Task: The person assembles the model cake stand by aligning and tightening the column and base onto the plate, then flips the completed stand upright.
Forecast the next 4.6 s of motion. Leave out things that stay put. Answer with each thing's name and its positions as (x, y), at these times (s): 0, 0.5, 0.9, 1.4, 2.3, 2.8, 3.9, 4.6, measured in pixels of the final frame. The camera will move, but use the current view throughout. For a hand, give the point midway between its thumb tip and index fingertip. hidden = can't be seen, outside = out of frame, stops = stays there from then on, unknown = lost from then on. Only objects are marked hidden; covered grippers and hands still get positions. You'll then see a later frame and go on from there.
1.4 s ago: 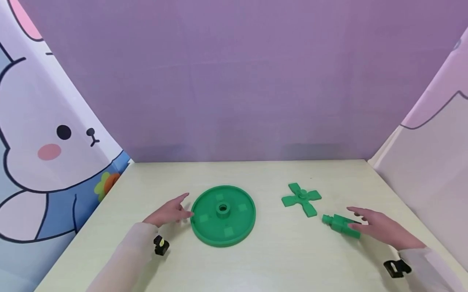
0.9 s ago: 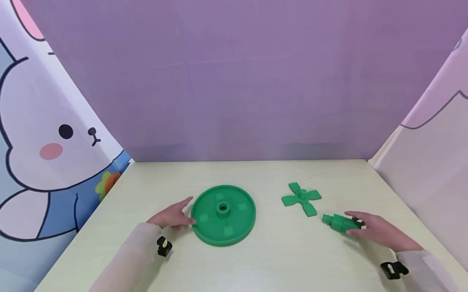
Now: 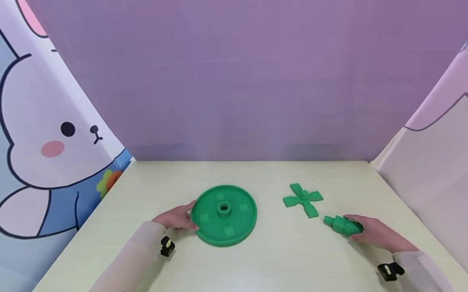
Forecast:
green threaded column: (344, 226) (341, 224) (335, 217) (314, 213) (289, 210) (271, 206) (245, 199) (239, 193)
right hand: (346, 227) (343, 226) (335, 219) (315, 215) (289, 210) (272, 207) (247, 202) (239, 193)

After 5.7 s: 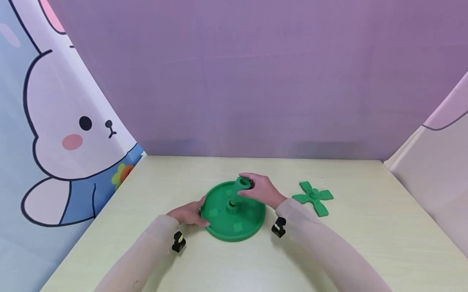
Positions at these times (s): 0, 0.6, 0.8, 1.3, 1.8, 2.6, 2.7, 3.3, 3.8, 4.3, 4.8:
green threaded column: (240, 191) (236, 189) (236, 190) (236, 191) (234, 196) stops
right hand: (237, 184) (232, 184) (231, 185) (230, 187) stops

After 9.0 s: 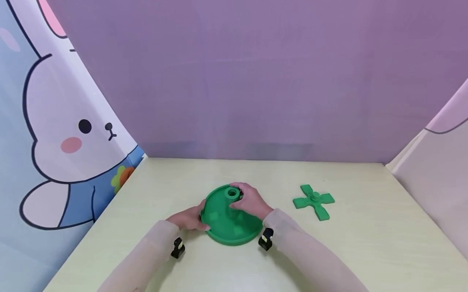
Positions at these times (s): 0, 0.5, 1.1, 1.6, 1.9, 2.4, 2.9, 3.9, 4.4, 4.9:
right hand: (228, 196) (230, 188) (229, 193) (229, 195) (236, 193) (273, 189) (294, 193) (320, 198) (321, 205) (323, 205)

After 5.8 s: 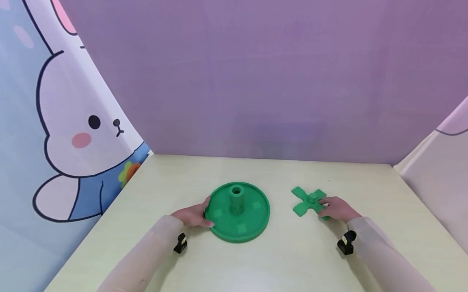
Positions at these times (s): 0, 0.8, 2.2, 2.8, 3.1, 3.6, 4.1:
green cross-shaped base: (310, 202) (302, 209) (296, 191) (282, 180) (274, 176) (258, 170) (244, 173)
right hand: (319, 210) (310, 216) (300, 193) (286, 183) (278, 179) (262, 173) (249, 173)

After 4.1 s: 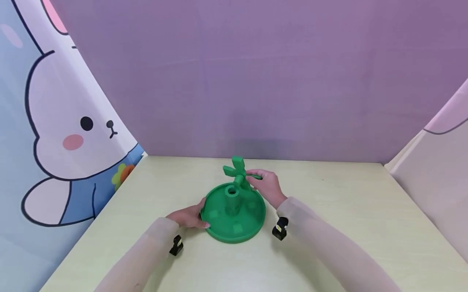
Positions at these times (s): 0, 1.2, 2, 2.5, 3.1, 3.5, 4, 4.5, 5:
green cross-shaped base: (241, 174) (227, 187) (228, 188) (229, 190) (233, 187) stops
right hand: (244, 175) (232, 188) (233, 193) (234, 197) (243, 181) (245, 178) (244, 182) (249, 191) (243, 201)

